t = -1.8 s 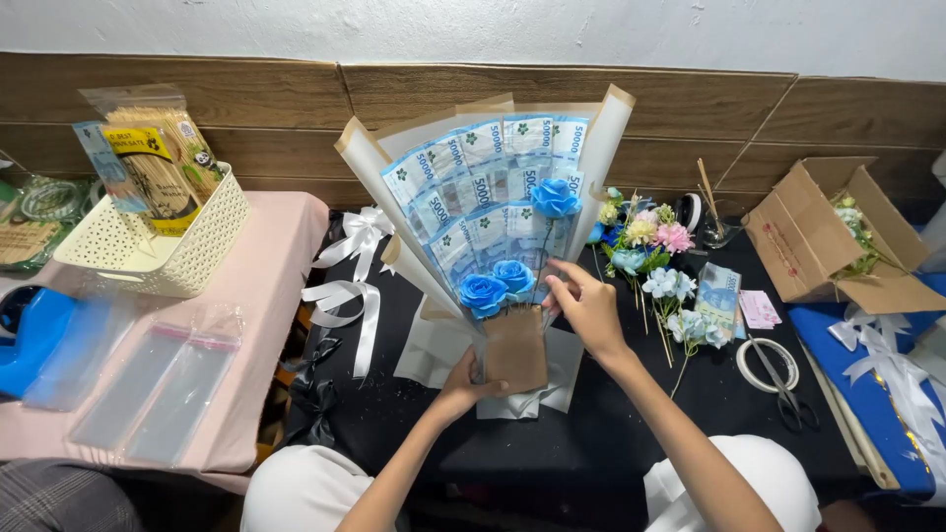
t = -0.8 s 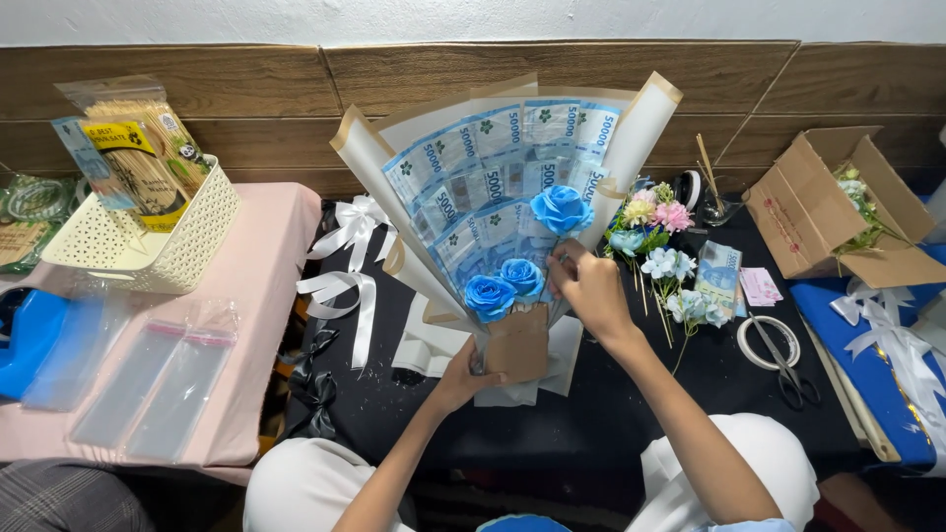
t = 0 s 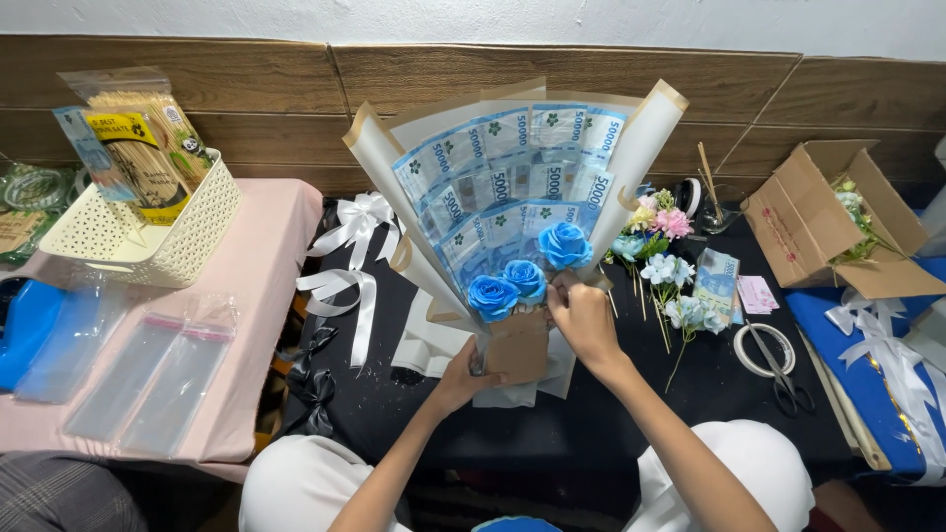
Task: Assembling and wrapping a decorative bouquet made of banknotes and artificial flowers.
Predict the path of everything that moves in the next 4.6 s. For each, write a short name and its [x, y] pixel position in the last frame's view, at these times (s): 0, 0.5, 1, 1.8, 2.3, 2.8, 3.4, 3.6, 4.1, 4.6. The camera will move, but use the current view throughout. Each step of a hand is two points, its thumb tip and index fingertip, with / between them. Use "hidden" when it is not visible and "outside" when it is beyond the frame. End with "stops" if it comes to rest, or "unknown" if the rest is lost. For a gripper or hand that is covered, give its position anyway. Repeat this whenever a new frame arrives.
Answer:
banknote bouquet in wrapping paper: [508, 231] [506, 227] [504, 231] [500, 226] stops
blue artificial rose: [565, 245] [557, 260] [554, 261] [554, 270] [548, 267] stops
right hand: [549, 292]/[550, 298] [547, 301]/[547, 314] [548, 292]/[548, 306] [548, 304]/[546, 317] [534, 316]/[529, 298] [531, 312]/[524, 266] [527, 299]/[535, 267] [516, 320]/[526, 308] [530, 295]/[525, 271] [517, 308]/[510, 284]

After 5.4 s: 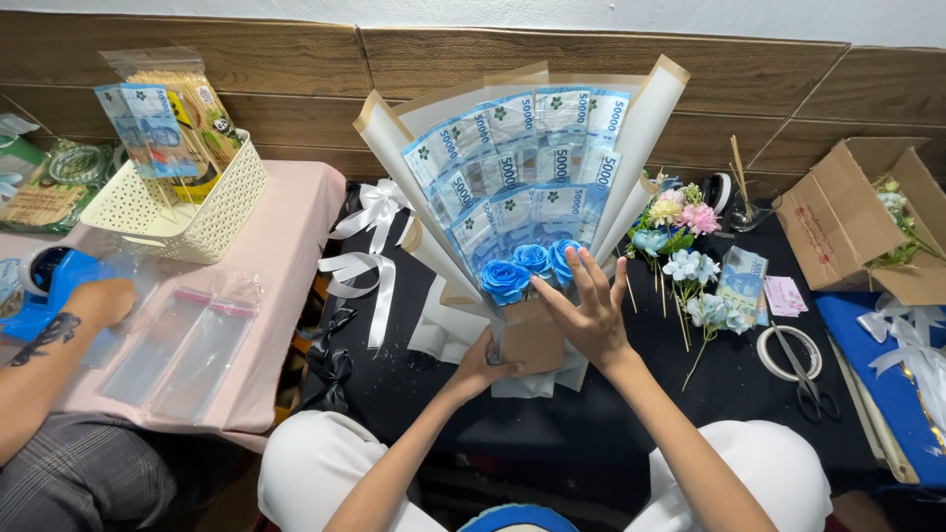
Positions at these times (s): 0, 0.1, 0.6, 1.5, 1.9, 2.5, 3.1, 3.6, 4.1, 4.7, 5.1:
pale blue hydrangea sprig with white buds: [717, 313] [717, 313] [717, 313] [717, 313] [730, 318] [689, 248] [561, 233] [559, 236] [563, 251] [560, 269] [561, 268]
right hand: [541, 292]/[535, 280] [542, 291]/[534, 275] [551, 281]/[558, 252] [728, 289]/[725, 286] [706, 354]/[707, 360] [650, 292]/[648, 293] [552, 268]/[558, 275] [551, 275]/[554, 283] [554, 288]/[556, 297] stops

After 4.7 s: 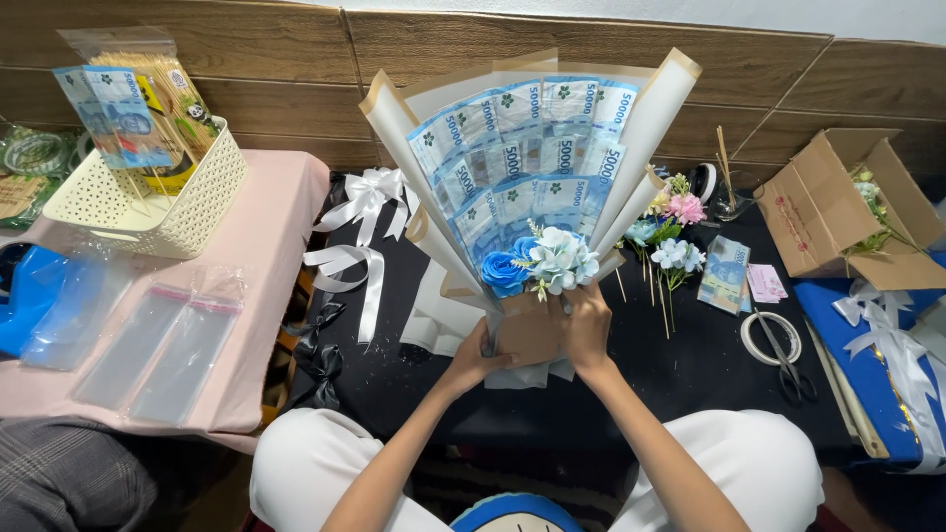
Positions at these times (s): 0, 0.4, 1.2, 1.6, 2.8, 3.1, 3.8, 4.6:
pale blue hydrangea sprig with white buds: [560, 259] [559, 258] [587, 250] [579, 246] [576, 240] [565, 241] [563, 251] [562, 252]
right hand: [551, 282]/[553, 292] [547, 284]/[552, 294] [556, 271]/[559, 294] [555, 272]/[562, 297] [551, 270]/[555, 289] [549, 275]/[557, 298] [548, 280]/[562, 310] [556, 279]/[559, 307]

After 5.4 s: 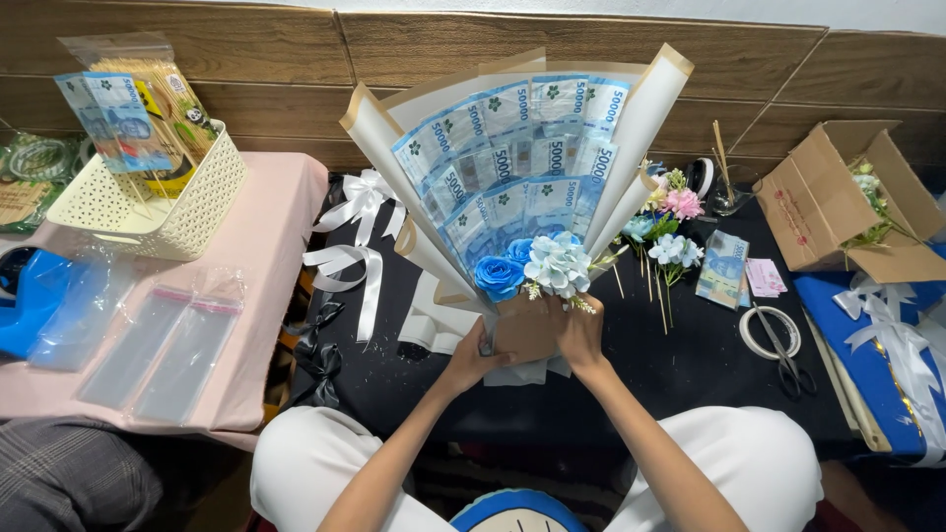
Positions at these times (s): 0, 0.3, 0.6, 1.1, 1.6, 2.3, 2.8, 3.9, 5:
pale blue hydrangea sprig with white buds: [557, 265] [553, 276] [549, 273] [550, 272] [550, 275] [554, 278] [551, 282] stops
right hand: [542, 285]/[548, 309] [543, 288]/[548, 311] [536, 287]/[547, 308] [549, 290]/[551, 315] [532, 283]/[553, 304] [545, 284]/[562, 293] [542, 285]/[557, 293] stops

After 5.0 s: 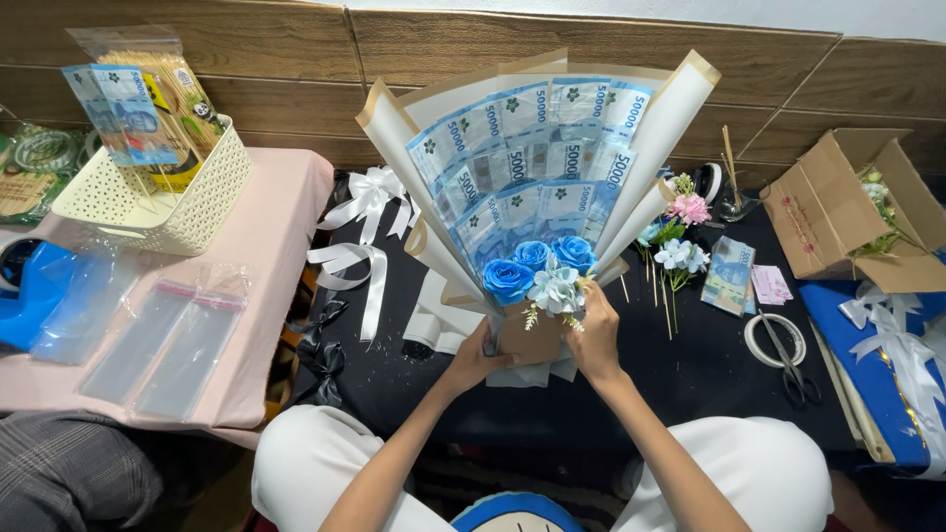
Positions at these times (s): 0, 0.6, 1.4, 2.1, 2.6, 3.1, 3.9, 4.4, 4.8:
pale blue hydrangea sprig with white buds: [557, 290] [558, 276] [567, 286] [565, 284] [568, 280] [565, 281] [565, 273] [571, 275] [564, 280]
right hand: [547, 295]/[565, 293] [545, 349]/[545, 316] [530, 315]/[539, 299] [525, 325]/[518, 320] [541, 318]/[536, 269] [536, 317]/[531, 302] [533, 299]/[525, 273] [551, 299]/[533, 273] [589, 291]/[594, 264]

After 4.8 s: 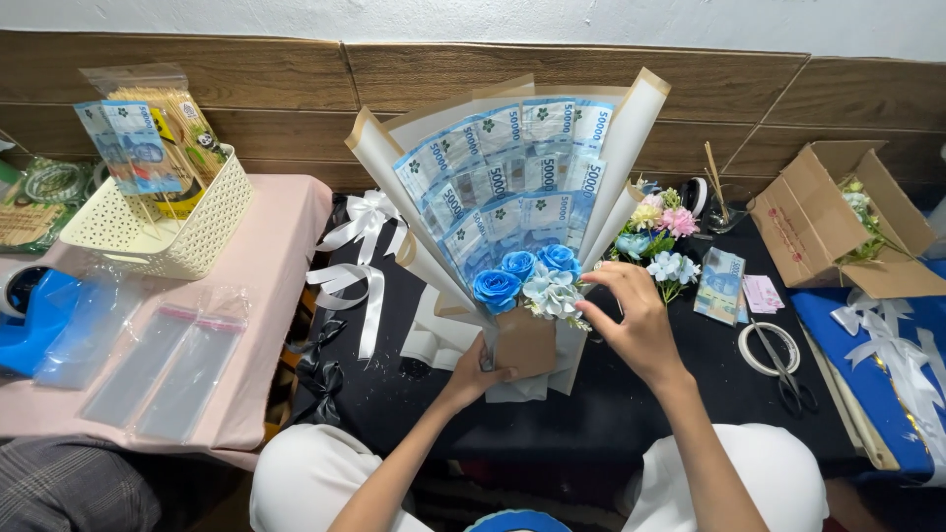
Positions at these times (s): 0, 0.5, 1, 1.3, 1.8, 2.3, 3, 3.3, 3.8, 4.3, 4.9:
banknote bouquet in wrapping paper: [507, 223] [510, 225] [509, 224] [502, 220] [505, 220] [506, 222] [504, 220] [502, 219] [497, 217] [503, 215] [481, 216]
blue artificial rose: [557, 262] [557, 262] [554, 262] [548, 256] [551, 257] [553, 262] [553, 260] [553, 256] [550, 254] [557, 255] [533, 238]
pale blue hydrangea sprig with white buds: [553, 293] [552, 298] [550, 297] [542, 287] [547, 291] [550, 292] [551, 292] [550, 289] [548, 288] [554, 286] [539, 263]
light blue hydrangea sprig: [673, 269] [673, 269] [673, 269] [673, 269] [673, 269] [673, 269] [673, 269] [673, 269] [683, 265] [729, 230] [539, 304]
right hand: [577, 303]/[581, 276] [580, 286]/[571, 275] [597, 288]/[579, 291] [587, 295]/[564, 287] [589, 287]/[574, 281] [571, 289]/[576, 284] [672, 263]/[666, 248] [702, 302]/[696, 295] [668, 318]/[673, 319] [694, 297]/[697, 297] [533, 343]/[544, 336]

